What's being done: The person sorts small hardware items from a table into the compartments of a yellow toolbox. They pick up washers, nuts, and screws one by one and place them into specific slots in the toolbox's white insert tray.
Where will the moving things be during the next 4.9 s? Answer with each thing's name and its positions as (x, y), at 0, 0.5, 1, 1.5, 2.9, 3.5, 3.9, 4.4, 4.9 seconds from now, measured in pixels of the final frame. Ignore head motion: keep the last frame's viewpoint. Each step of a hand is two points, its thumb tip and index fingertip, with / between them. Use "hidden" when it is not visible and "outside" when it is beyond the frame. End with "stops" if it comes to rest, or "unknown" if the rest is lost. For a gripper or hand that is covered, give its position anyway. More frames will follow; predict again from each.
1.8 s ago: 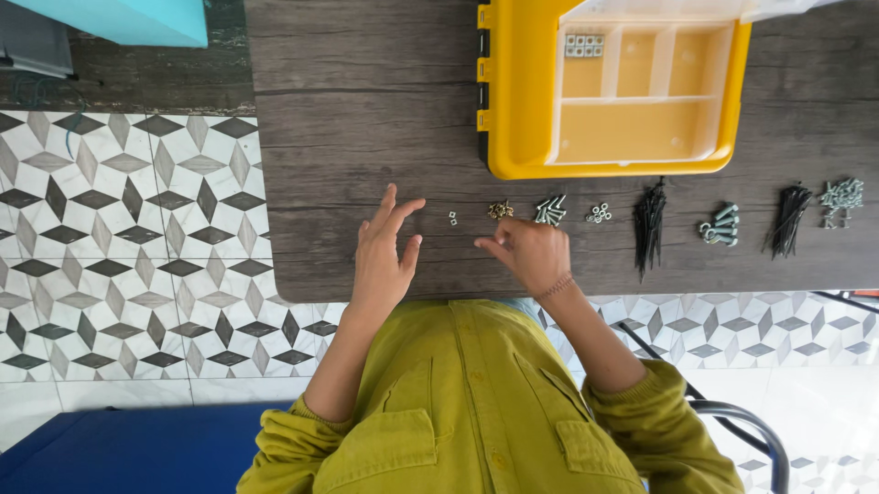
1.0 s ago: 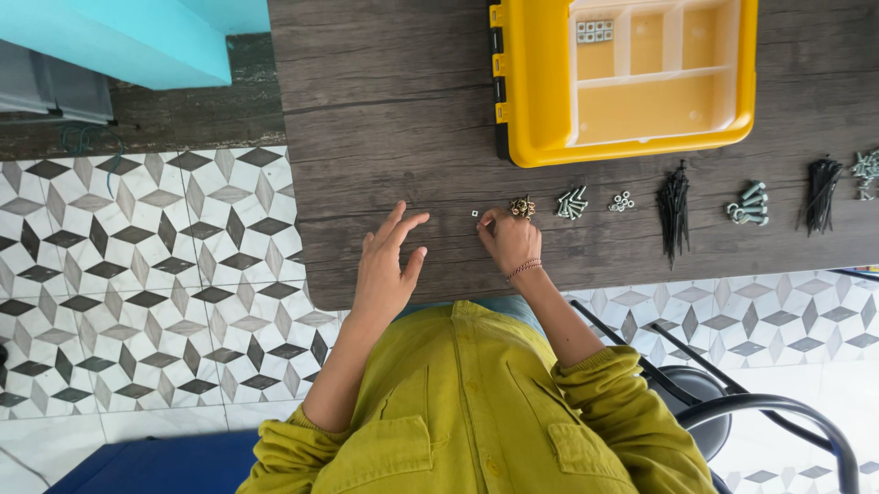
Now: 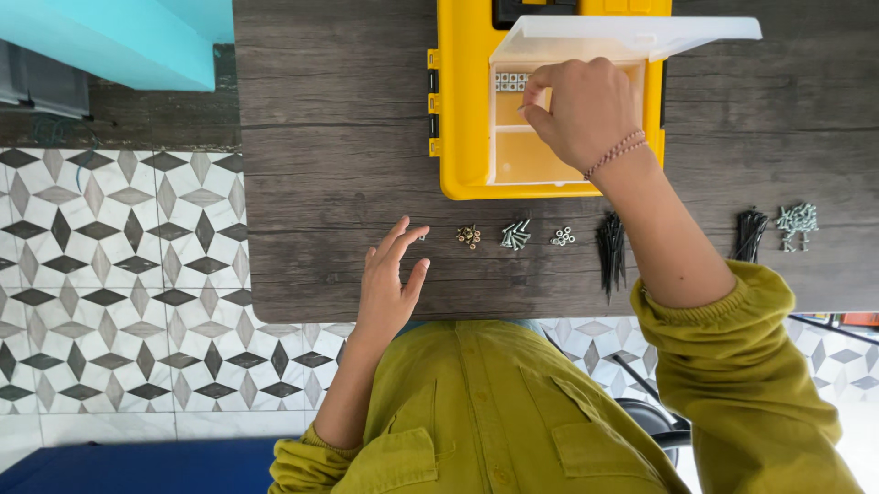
silver square nut: (522, 108) (507, 113) (508, 108) (512, 104) (501, 93) stops
left hand: (427, 259)/(423, 231) (437, 254)/(430, 226) (436, 251)/(428, 221) (433, 246)/(426, 218) (429, 235)/(425, 210) (429, 236)/(426, 211) (428, 238)/(424, 211) (402, 232)/(400, 206) (377, 268)/(386, 238)
right hand: (530, 109)/(534, 106) (520, 107)/(520, 105) (551, 142)/(523, 104) (553, 151)/(522, 109) (548, 159)/(515, 108) (545, 163)/(511, 118) (552, 172)/(520, 123) (560, 204)/(553, 196) (447, 260)/(446, 248)

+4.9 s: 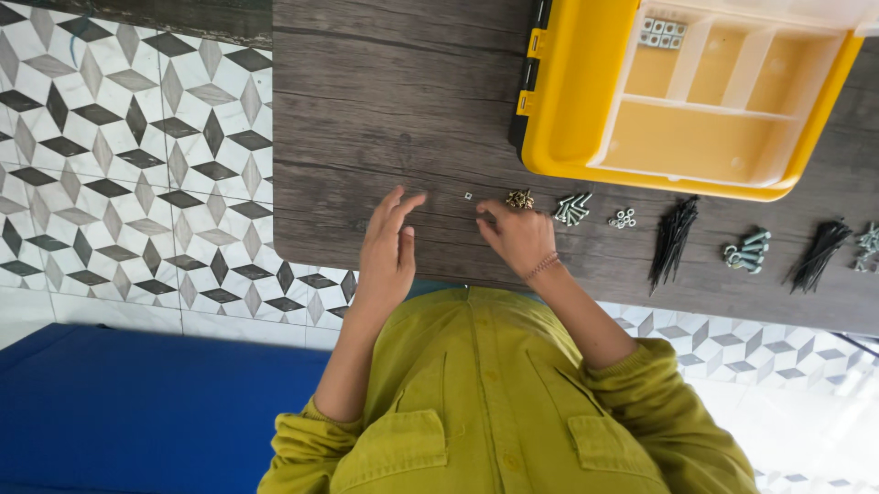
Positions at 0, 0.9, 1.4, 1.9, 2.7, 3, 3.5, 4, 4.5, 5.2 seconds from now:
silver square nut: (468, 196) (468, 196) (468, 196) (468, 196) (615, 105) (615, 95) (622, 85) (658, 88) stops
left hand: (407, 226)/(421, 194) (420, 217)/(436, 191) (460, 207)/(477, 182) (460, 196)/(472, 172) (463, 186)/(475, 165) (463, 186)/(473, 165) (464, 186)/(473, 165) (466, 190)/(473, 166) (454, 204)/(471, 177) (455, 225)/(466, 199)
right hand: (479, 221)/(479, 207) (487, 223)/(497, 218) (631, 108)/(639, 99) (640, 106)/(649, 100) (651, 180)/(628, 107) (647, 179)/(623, 103) (646, 181)/(621, 106) (677, 187)/(675, 124) (693, 251)/(724, 208) (558, 246)/(567, 238)

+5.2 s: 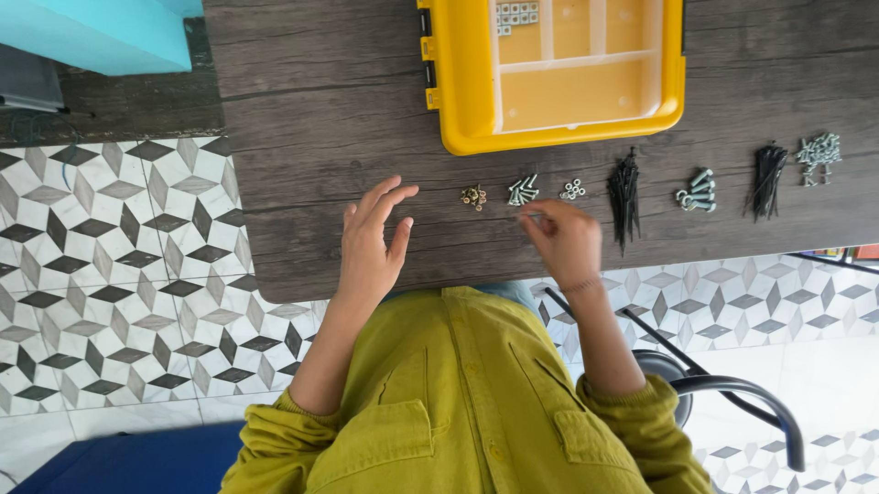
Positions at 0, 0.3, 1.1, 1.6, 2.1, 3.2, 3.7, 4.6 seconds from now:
small brass screw: hidden hidden (582, 168) (647, 214) (629, 238) (679, 274) (681, 264) (684, 250)
left hand: (410, 217)/(411, 190) (430, 230)/(426, 200) (508, 242)/(499, 216) (683, 273)/(693, 260) (662, 305)/(654, 288) (704, 338)/(709, 333) (708, 319)/(710, 318) (680, 272)/(703, 241)
right hand: (520, 220)/(526, 209) (474, 190)/(479, 186) (590, 156)/(576, 172) (644, 169)/(618, 198) (627, 202)/(601, 205) (680, 252)/(680, 242) (679, 242)/(678, 224) (688, 221)/(705, 200)

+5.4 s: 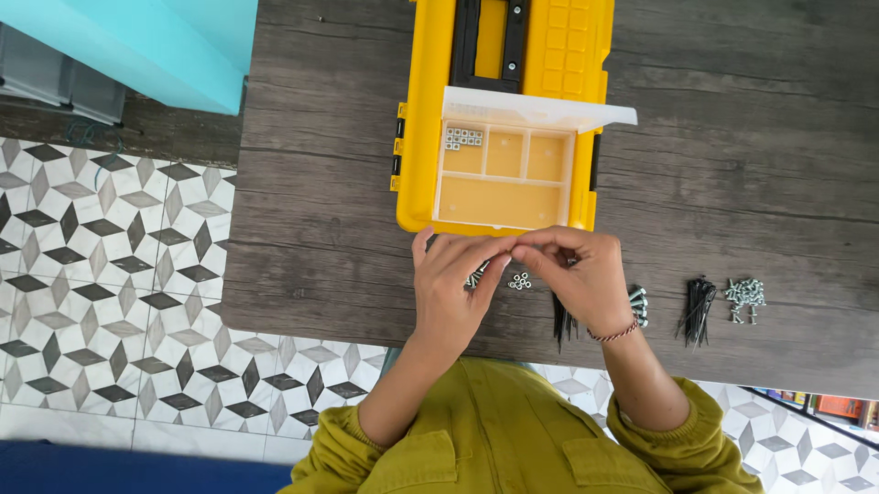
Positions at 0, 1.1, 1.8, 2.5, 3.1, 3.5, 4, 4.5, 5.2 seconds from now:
small brass screw: (511, 252) hidden hidden (495, 131) stops
small brass screw: hidden hidden hidden hidden hidden hidden (468, 275) (519, 261) (524, 251)
left hand: (505, 256)/(505, 241) (455, 204)/(456, 179) (455, 212)/(456, 185) (438, 226)/(438, 202) (407, 281)/(407, 266) (393, 288)/(397, 275) (394, 278)/(401, 263) (494, 264)/(495, 250) (519, 264)/(509, 256)
right hand: (521, 252)/(521, 243) (518, 158)/(524, 151) (515, 154)/(524, 153) (537, 191)/(545, 176) (484, 287)/(488, 275) (450, 279)/(453, 272) (470, 276)/(473, 271) (529, 260)/(521, 257) (538, 252)/(537, 244)

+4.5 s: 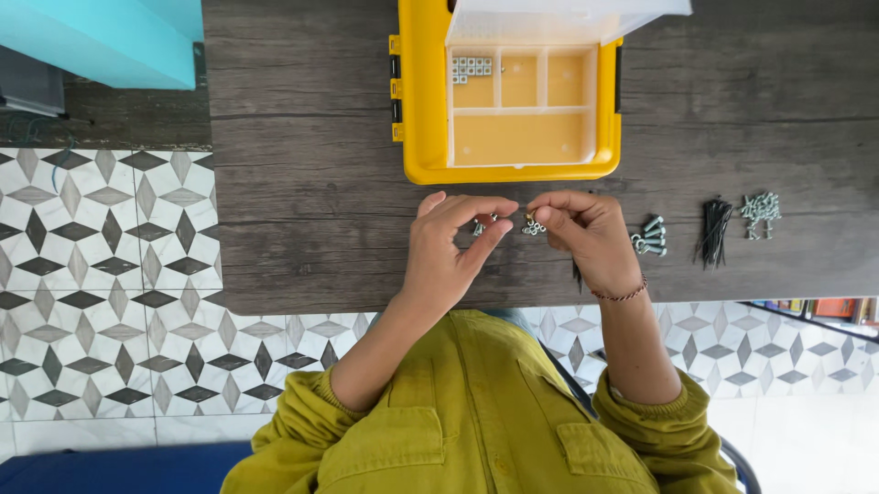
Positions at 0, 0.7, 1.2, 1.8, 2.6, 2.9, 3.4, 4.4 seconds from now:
small brass screw: (530, 215) (539, 207) (529, 179) (516, 94) hidden hidden hidden hidden
left hand: (510, 225)/(510, 210) (539, 223)/(528, 216) (527, 189)/(523, 184) (467, 163)/(467, 146) stops
right hand: (542, 213)/(532, 211) (552, 205)/(550, 196) (537, 187)/(545, 175) (523, 102)/(528, 100) (515, 92)/(522, 91) stops

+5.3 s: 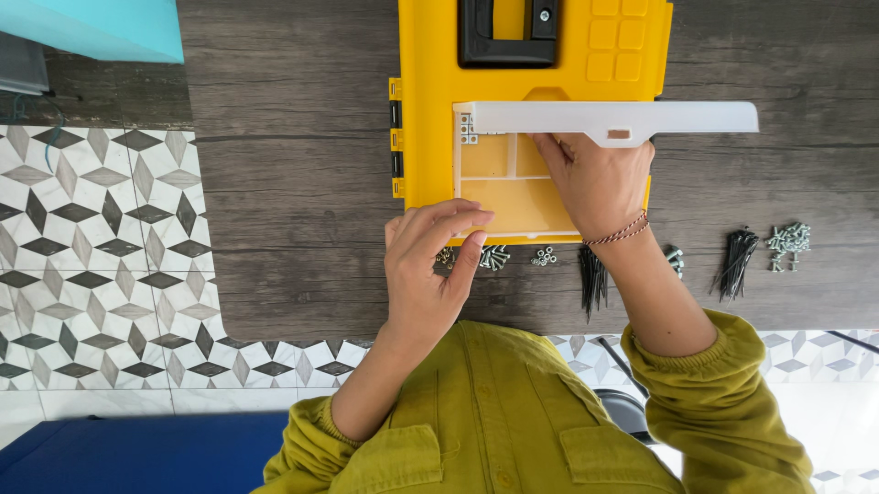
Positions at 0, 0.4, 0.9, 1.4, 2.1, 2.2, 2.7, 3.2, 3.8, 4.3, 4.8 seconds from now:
small brass screw: hidden hidden hidden hidden (550, 149) (552, 170) (551, 201) (543, 203) (540, 165) hidden hidden
left hand: (481, 233)/(484, 216) (484, 234)/(484, 218) (484, 235)/(485, 219) (484, 237)/(485, 219) (488, 215)/(489, 196) (503, 208)/(504, 188) (552, 215)/(541, 198) (536, 207)/(527, 200) (522, 195)/(523, 179) (494, 205)/(492, 188) (493, 203)/(491, 187)
right hand: (537, 129)/(547, 127) (540, 131)/(548, 127) (537, 129)/(543, 123) (536, 128)/(546, 128) (561, 158)/(567, 147) (560, 176)/(566, 169) (560, 205)/(568, 202) (554, 212)/(563, 198) (556, 174)/(563, 166) (536, 124)/(562, 150) (529, 133)/(556, 157)

